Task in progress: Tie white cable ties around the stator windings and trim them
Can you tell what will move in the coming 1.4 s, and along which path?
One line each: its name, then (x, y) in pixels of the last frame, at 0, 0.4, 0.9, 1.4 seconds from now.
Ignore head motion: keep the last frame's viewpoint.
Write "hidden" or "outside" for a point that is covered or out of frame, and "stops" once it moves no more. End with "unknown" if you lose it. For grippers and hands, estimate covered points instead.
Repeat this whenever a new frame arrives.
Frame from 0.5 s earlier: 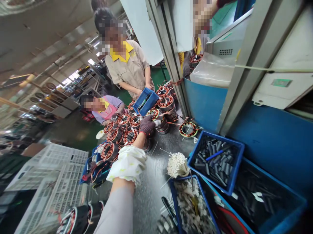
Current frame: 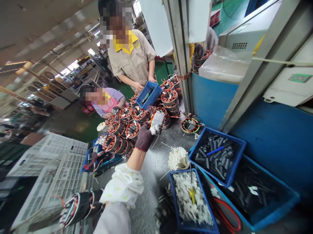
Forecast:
copper-wound stator with yellow-green rim: (145, 144) (132, 183) outside outside

